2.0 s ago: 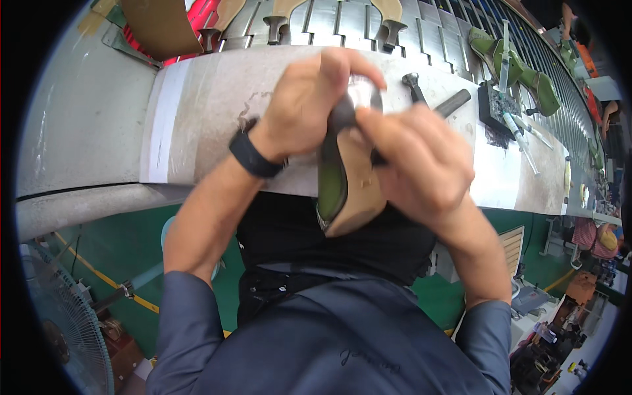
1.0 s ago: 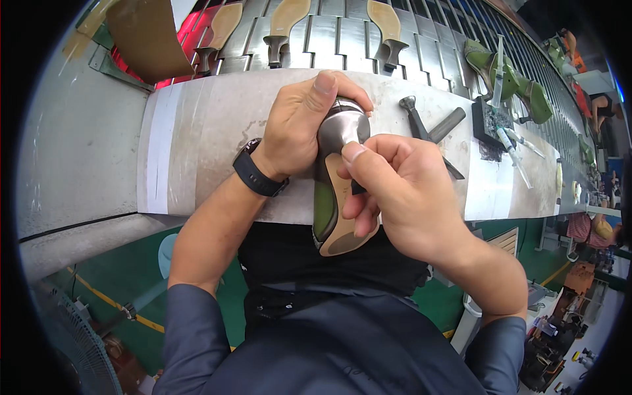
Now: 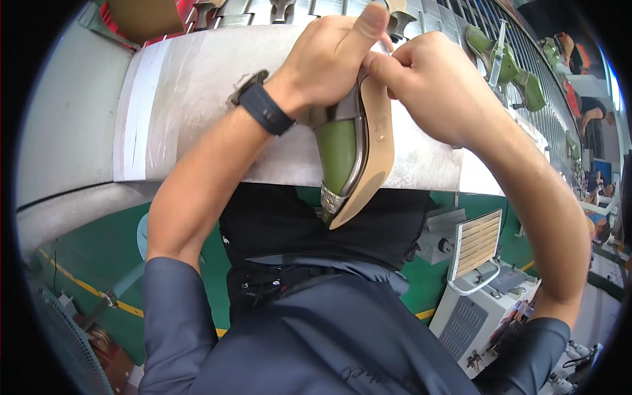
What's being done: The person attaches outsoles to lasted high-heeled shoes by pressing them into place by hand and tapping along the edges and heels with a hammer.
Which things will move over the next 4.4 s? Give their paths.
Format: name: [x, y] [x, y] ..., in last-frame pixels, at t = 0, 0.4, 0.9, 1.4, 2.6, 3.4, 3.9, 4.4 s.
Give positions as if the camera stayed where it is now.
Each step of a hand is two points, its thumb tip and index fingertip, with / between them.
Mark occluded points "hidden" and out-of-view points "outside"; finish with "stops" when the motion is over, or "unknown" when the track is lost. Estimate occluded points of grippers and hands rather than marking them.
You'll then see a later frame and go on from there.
green-lasted silver high-heeled shoe: [355, 128] [353, 131] [356, 134] [355, 136] [313, 138] [317, 128] [317, 128] [339, 119]
left hand: [383, 6]/[389, 53] [392, 28]/[402, 45] [388, 94]/[396, 45] [398, 78]/[401, 44] [311, 178]/[290, 106] [328, 187]/[304, 131] [331, 184]/[305, 133] [341, 158]/[322, 113]
right hand: [373, 63]/[400, 85] [383, 97]/[388, 115] [387, 88]/[381, 109] [361, 103]/[387, 110] [325, 148]/[327, 95] [351, 144]/[340, 100] [337, 144]/[332, 107] [433, 83]/[440, 56]

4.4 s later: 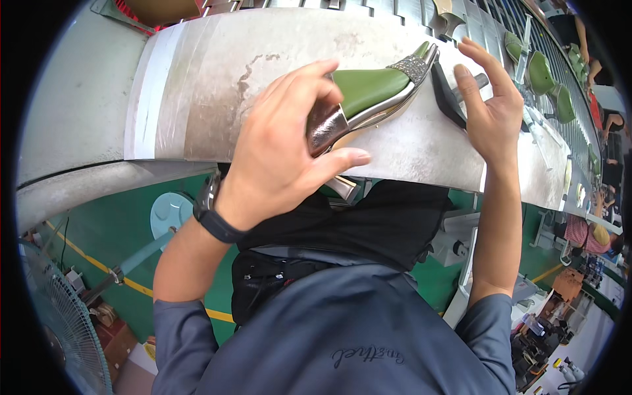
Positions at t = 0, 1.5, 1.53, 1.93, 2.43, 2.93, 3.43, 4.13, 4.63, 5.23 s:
green-lasted silver high-heeled shoe: [351, 104] [363, 124] [363, 125] [375, 126] [378, 125] [382, 122] [377, 125] [328, 7] [419, 83] [341, 108]
dark cobbler's hammer: [449, 99] [487, 113] [489, 116] [490, 98] [485, 109] [404, 194] [392, 199] [489, 141] [604, 253] [463, 198]
left hand: [352, 146]/[332, 96] [386, 128]/[414, 46] [385, 129]/[413, 46] [379, 137]/[413, 50] [377, 134]/[411, 48] [373, 130]/[410, 42] [370, 103]/[370, 71] outside [492, 123]/[510, 10] [393, 193]/[365, 136]
right hand: [455, 71]/[462, 43] [457, 110]/[450, 83] [455, 118]/[450, 86] [463, 94]/[456, 82] [452, 112]/[452, 86] [360, 174]/[381, 142] [357, 198]/[373, 160] [475, 116]/[465, 107] [564, 305]/[585, 187] [431, 186]/[430, 162]

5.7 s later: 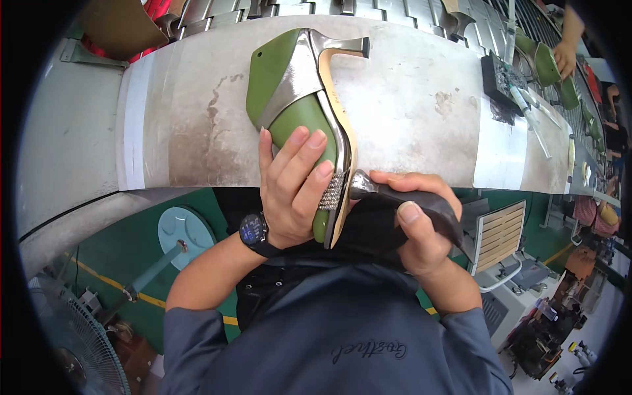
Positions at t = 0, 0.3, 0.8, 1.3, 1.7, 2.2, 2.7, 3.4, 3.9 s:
green-lasted silver high-heeled shoe: [306, 123] [301, 123] [307, 122] [300, 116] [298, 105] [306, 114] [255, 98] outside outside
dark cobbler's hammer: [420, 204] [441, 177] [408, 295] [445, 137] [418, 98] [433, 84] [426, 98] stops
left hand: [354, 191]/[325, 158] [348, 185]/[330, 164] [354, 186]/[331, 158] [342, 191]/[338, 178] [350, 208]/[349, 197] [352, 197]/[342, 174] [109, 127]/[167, 56] [275, 140]/[261, 106] [268, 145]/[254, 116]
right hand: [399, 206]/[395, 178] [403, 181]/[398, 149] [361, 281]/[359, 258] [405, 142]/[390, 123] [378, 95]/[371, 79] [382, 93]/[379, 91] [396, 46]/[311, 64] outside [377, 3]/outside

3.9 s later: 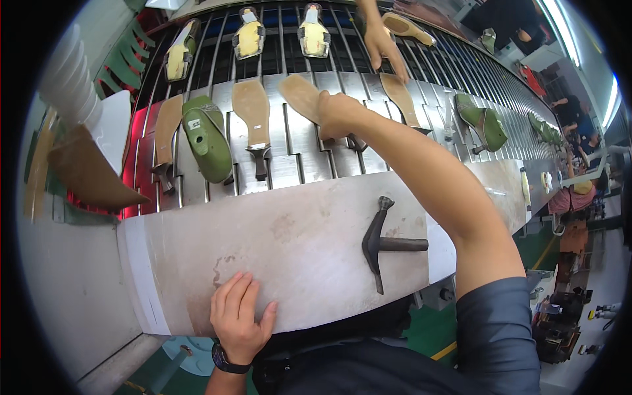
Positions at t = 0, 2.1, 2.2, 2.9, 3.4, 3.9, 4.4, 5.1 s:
green-lasted silver shoe upper: [313, 33] [272, 261] [275, 262] [292, 241] [267, 178] [280, 196] [305, 235] [305, 200]
tan outsole with silver heel: [314, 107] [302, 253] [297, 255] [310, 254] [359, 316] [312, 394] outside outside
left hand: [271, 300]/[255, 282] [292, 338]/[305, 328] [294, 339]/[306, 331] [306, 339]/[317, 335] [267, 389]/[234, 349] outside/[247, 377] outside outside/[295, 386]
right hand: [330, 129]/[332, 105] [314, 237]/[305, 242] [304, 257]/[301, 264] [341, 278]/[346, 272] [364, 323]/[352, 312] outside outside outside/[315, 384]

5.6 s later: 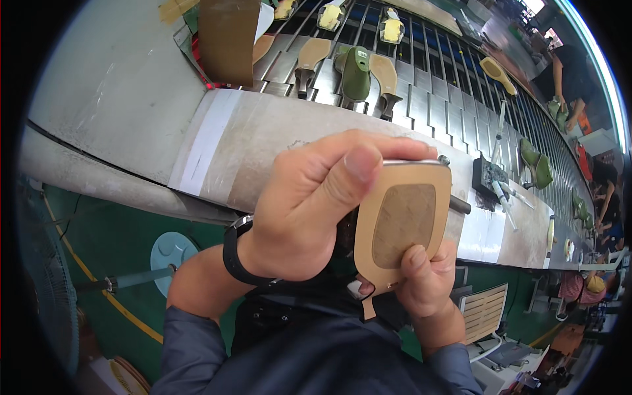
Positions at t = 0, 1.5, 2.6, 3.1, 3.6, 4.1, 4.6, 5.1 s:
green-lasted silver shoe upper: [354, 222] [310, 234] [308, 213] [357, 202] [374, 206] [358, 207] [352, 215] [352, 211]
tan outsole with silver heel: [400, 232] [339, 283] [272, 241] [355, 237] [356, 222] [373, 228] [364, 225] [366, 219]
left hand: [367, 144]/[413, 147] [343, 247]/[305, 224] [248, 168]/[224, 160] [214, 193]/[351, 148] [310, 132]/[344, 148] [328, 146]/[377, 162] [329, 166]/[377, 169] [376, 145]/[381, 160]
right hand: [416, 243]/[374, 237] [316, 304]/[328, 293] [309, 261]/[332, 255] [364, 237]/[389, 146] [401, 263]/[409, 236] [384, 230]/[391, 210] [377, 218]/[378, 194] [379, 194]/[381, 177]

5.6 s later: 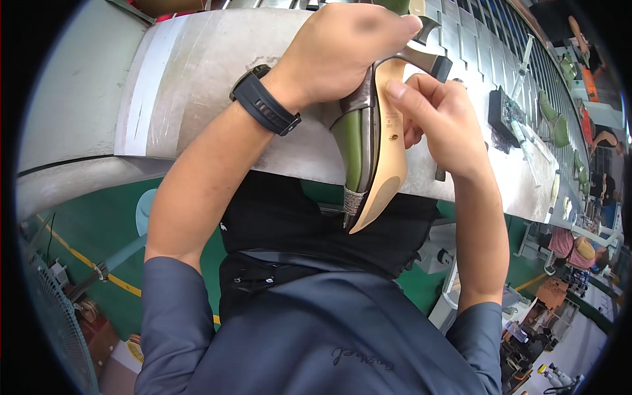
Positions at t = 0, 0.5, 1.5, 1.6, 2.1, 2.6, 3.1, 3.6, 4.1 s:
green-lasted silver shoe upper: [355, 133] [356, 131] [367, 137] [366, 136] [333, 142] [326, 107] [329, 104] [330, 104] [344, 103]
tan outsole with silver heel: [389, 138] [390, 135] [395, 147] [394, 142] [357, 132] [324, 150] [326, 147] [318, 159] [349, 142]
left hand: [417, 26]/[407, 45] [420, 18]/[408, 40] outside/[403, 37] outside/[409, 39] [342, 63]/[329, 19] [316, 174]/[312, 107] [321, 171]/[318, 115] [324, 170]/[321, 118] [345, 154]/[339, 60]
right hand: [385, 82]/[391, 101] [376, 90]/[402, 123] [381, 97]/[400, 99] [395, 123]/[398, 87] [343, 144]/[362, 83] [345, 140]/[330, 73] [341, 142]/[332, 78] [331, 138]/[333, 73] [375, 137]/[355, 57]

